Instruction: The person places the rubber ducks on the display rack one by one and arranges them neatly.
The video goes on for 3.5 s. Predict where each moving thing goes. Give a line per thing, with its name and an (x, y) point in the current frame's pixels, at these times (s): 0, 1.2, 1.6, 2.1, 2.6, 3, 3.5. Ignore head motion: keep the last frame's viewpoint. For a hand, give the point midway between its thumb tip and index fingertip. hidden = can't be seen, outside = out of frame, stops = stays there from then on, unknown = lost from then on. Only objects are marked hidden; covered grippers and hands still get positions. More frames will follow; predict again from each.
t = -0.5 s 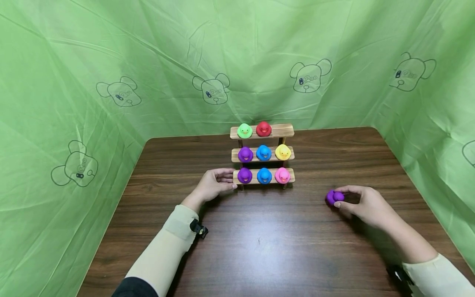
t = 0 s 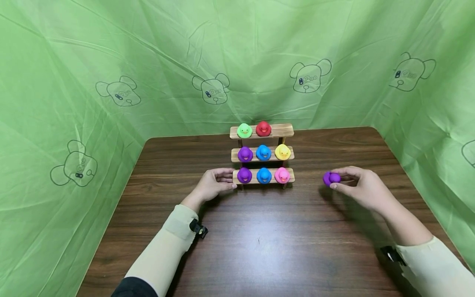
purple rubber duck: (332, 179) (298, 136) (292, 131) (284, 128) stops
right hand: (332, 181) (296, 137) (291, 131) (283, 127) stops

